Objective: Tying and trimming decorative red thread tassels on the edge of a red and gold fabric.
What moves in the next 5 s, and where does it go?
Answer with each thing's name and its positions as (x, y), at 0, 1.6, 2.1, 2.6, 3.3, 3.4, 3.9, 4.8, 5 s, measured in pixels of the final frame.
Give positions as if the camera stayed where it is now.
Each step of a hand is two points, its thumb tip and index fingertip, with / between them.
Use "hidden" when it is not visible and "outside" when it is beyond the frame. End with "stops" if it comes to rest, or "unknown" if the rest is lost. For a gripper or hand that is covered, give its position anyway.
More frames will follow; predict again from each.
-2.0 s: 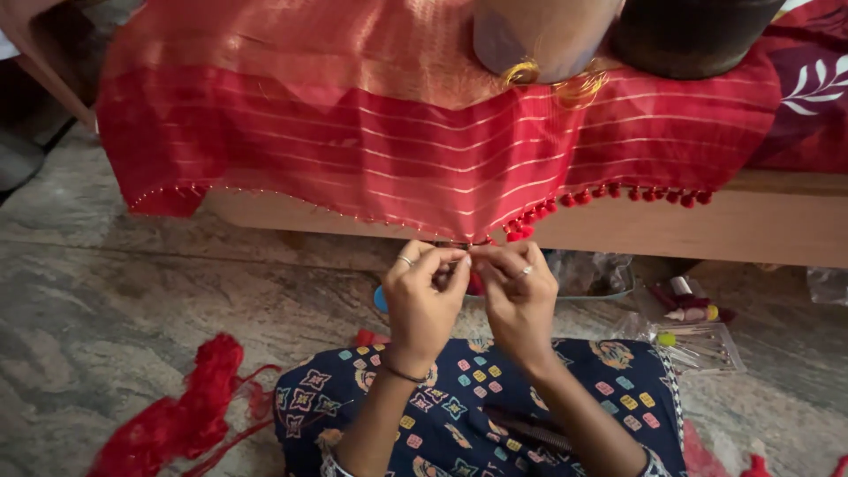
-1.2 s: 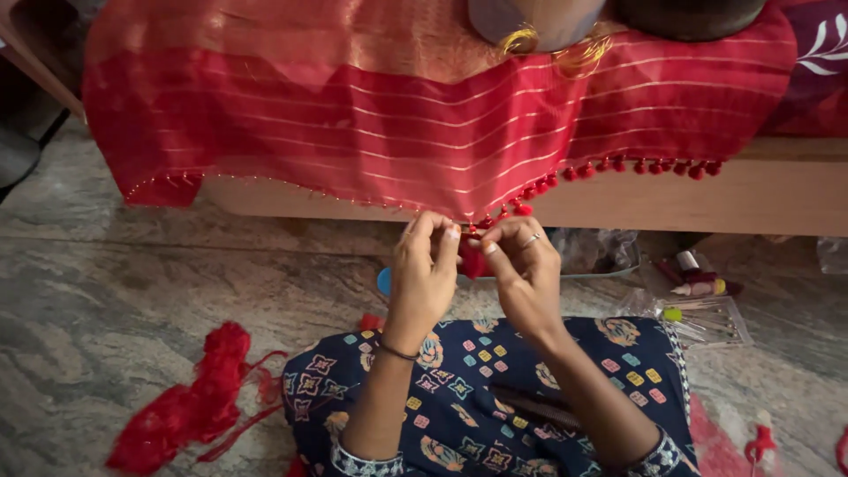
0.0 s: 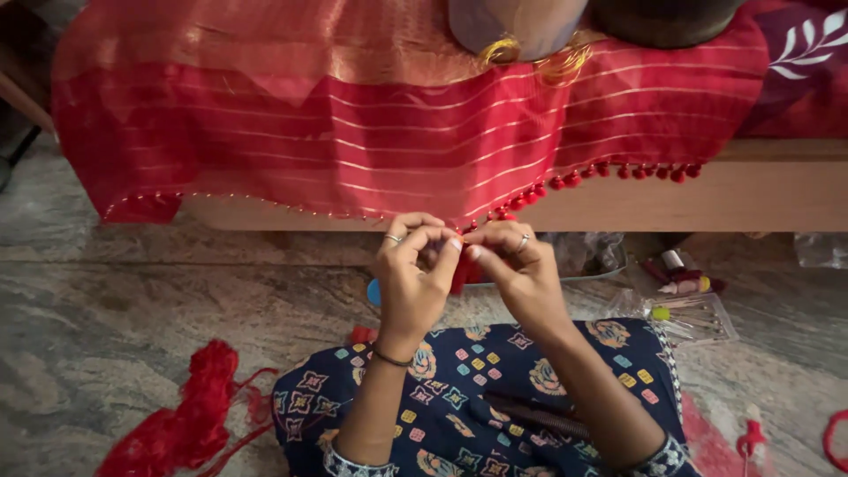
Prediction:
large black-handled scissors: hidden hidden hidden (540, 345) (538, 331) (545, 333) (580, 310) (562, 286) (561, 287)
red thread bundle on a needle: (462, 272) (453, 254) (451, 257) (438, 255) (446, 227) (448, 231) (460, 274) (454, 301) (451, 299)
red and gold fabric: (398, 99) (399, 98) (396, 65) (393, 88) (385, 82) (379, 83) (410, 100) (392, 100) (389, 97)
left hand: (450, 239)/(450, 239) (460, 253)/(443, 241) (434, 241)/(436, 243) (425, 253)/(431, 257) (433, 245)/(430, 244) (436, 236)/(424, 228) (456, 252)/(467, 251) (451, 273)/(465, 274) (451, 272)/(465, 275)
right hand: (474, 250)/(472, 240) (546, 400)/(536, 397) unknown

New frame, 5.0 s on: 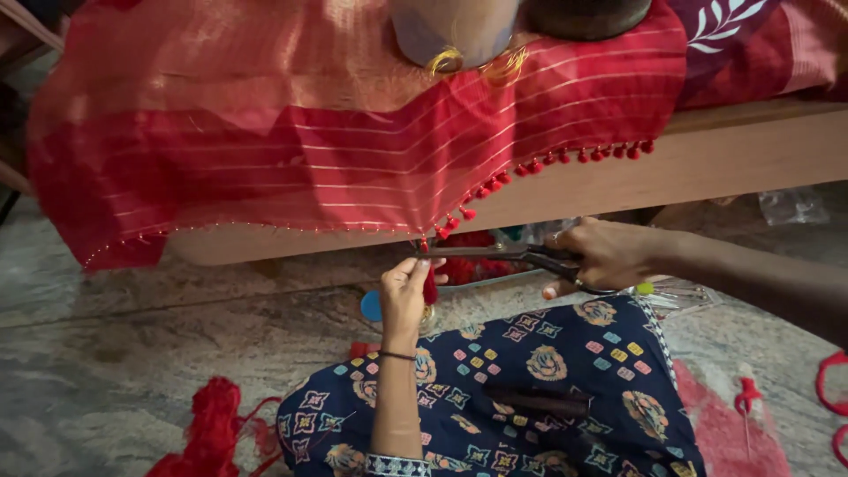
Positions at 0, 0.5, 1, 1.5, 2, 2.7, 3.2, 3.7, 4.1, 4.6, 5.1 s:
large black-handled scissors: (523, 254) (541, 271) (549, 404) hidden hidden hidden hidden hidden hidden hidden hidden
red thread bundle on a needle: (429, 285) (423, 284) (447, 291) (479, 291) (531, 321) (476, 342) (421, 263) (414, 266) (418, 268) (411, 274) (410, 269)
left hand: (425, 259)/(439, 261) (412, 253)/(424, 251) (434, 264)/(448, 263) (446, 250)/(453, 247) (401, 237)/(405, 247) (390, 231)/(394, 226) (408, 252)/(409, 249) (401, 254)/(403, 250) stops
right hand: (546, 298)/(564, 268) (562, 317)/(549, 284) (568, 438)/(526, 398) (521, 342)/(529, 337) (550, 344)/(548, 330) (463, 322)/(455, 308) (423, 245)/(419, 238) (417, 243)/(415, 239) stops

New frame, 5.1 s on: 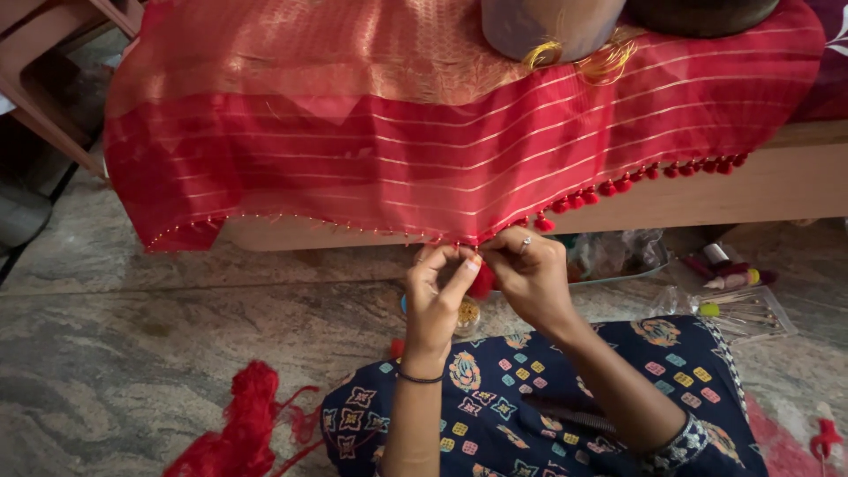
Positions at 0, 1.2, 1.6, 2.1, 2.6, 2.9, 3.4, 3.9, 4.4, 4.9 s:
red thread bundle on a needle: (482, 278) (486, 286) (489, 279) (484, 276) (480, 284) (483, 295) (527, 286) (507, 276) (512, 278) (509, 295)
left hand: (474, 261)/(477, 263) (475, 261)/(475, 262) (476, 261)/(476, 264) (474, 262)/(477, 263) (473, 262)/(476, 265) (478, 261)/(476, 262) (501, 266)/(505, 252) (489, 252)/(502, 241) (486, 248)/(501, 232) (487, 254)/(507, 240)
right hand: (487, 250)/(486, 250) (488, 257)/(488, 249) (486, 257)/(487, 250) (485, 256)/(487, 250) (482, 258)/(480, 252) (489, 256)/(492, 241) (499, 264)/(499, 250) (507, 227)/(502, 226) (505, 217)/(505, 217) (505, 220)/(504, 219)

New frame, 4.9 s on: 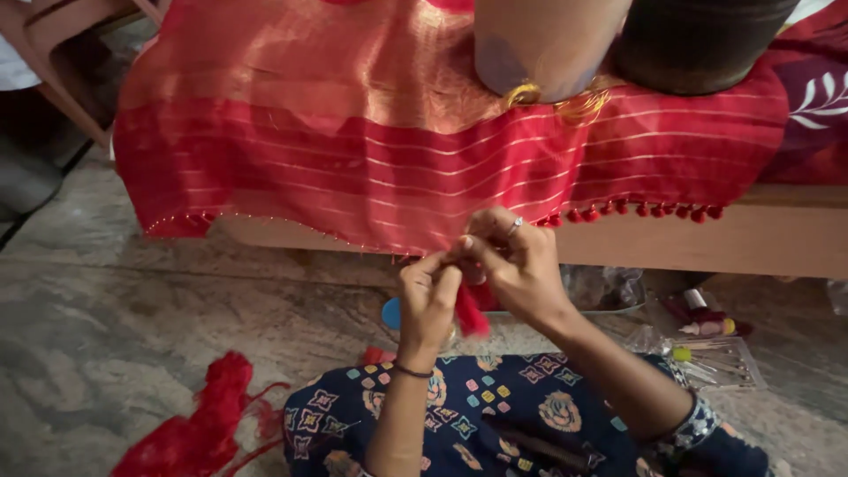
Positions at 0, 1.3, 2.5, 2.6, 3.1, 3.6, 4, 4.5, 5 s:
red thread bundle on a needle: (469, 307) (469, 302) (476, 303) (473, 308) (475, 304) (478, 270) (478, 243) (492, 221) (479, 315)
left hand: (455, 267)/(475, 256) (454, 255)/(474, 259) (456, 264)/(479, 253) (456, 260)/(478, 254) (459, 262)/(481, 262) (464, 264)/(482, 264) (462, 271)/(478, 262) (462, 280)/(469, 262) (463, 287)/(447, 294)
right hand: (471, 237)/(470, 235) (472, 250)/(465, 243) (478, 216)/(479, 216) (479, 215)/(480, 215) (478, 211)/(478, 214) (498, 208)/(492, 206) (501, 147)/(502, 140) (525, 146)/(529, 139) (484, 402)/(482, 391)

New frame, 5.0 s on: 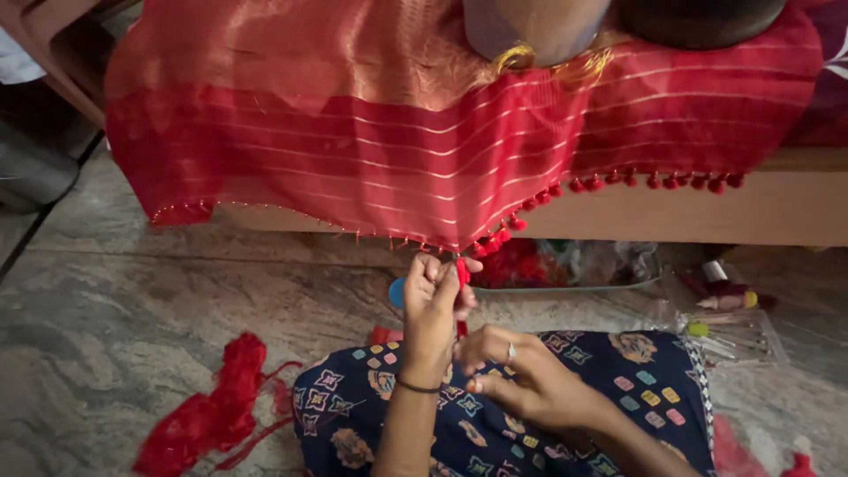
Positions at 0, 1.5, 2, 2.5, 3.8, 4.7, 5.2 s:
red thread bundle on a needle: (461, 294) hidden (469, 423) (469, 423) (469, 423) (458, 384) (436, 264)
red and gold fabric: (421, 99) (405, 99) (402, 106) (399, 103) (404, 184) (393, 95) (393, 102)
left hand: (455, 265)/(439, 273) (441, 235)/(443, 232) (444, 264)/(445, 260) (456, 271)/(458, 264) (445, 240)/(446, 236) (427, 228)/(429, 224) (430, 256)/(436, 256)

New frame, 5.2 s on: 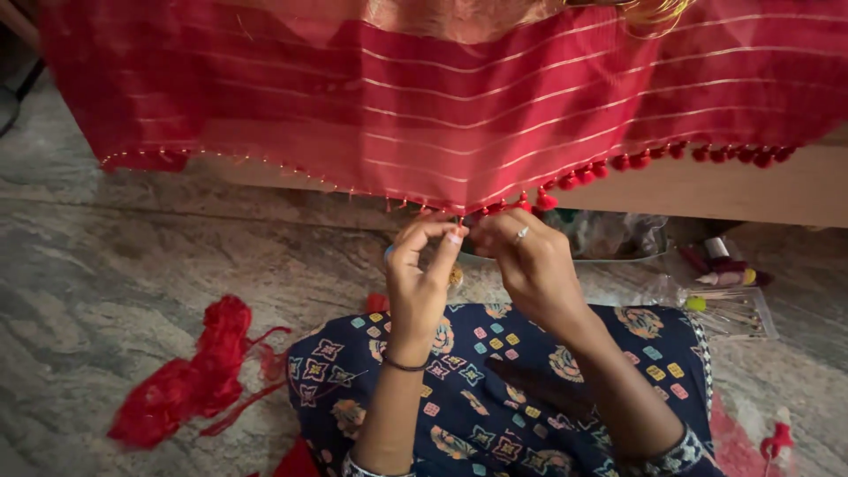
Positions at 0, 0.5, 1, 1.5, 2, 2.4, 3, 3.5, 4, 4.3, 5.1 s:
red thread bundle on a needle: (480, 246) (477, 256) (482, 253) (482, 255) (481, 246) (493, 238) (513, 241) (513, 240) (528, 243) (499, 249) (507, 248)
red and gold fabric: (424, 40) (426, 37) (427, 40) (429, 38) (429, 40) (427, 34) (435, 28) (435, 32) (434, 33) (438, 29) (448, 22)
left hand: (457, 232)/(461, 233) (466, 231)/(476, 237) (466, 233)/(477, 238) (466, 232)/(478, 238) (469, 233)/(479, 238) (464, 234)/(469, 233) (469, 241)/(476, 231) (469, 239)/(472, 231) (476, 239)/(474, 226) (481, 239)/(479, 223) (468, 211)/(487, 204)
right hand: (492, 238)/(481, 229) (484, 226)/(481, 223) (480, 225)/(482, 225) (479, 226)/(482, 224) (479, 229)/(481, 227) (501, 238)/(495, 231) (505, 238)/(500, 228) (502, 235)/(495, 226) (492, 229)/(494, 217) (497, 230)/(485, 212) (503, 187)/(497, 181)

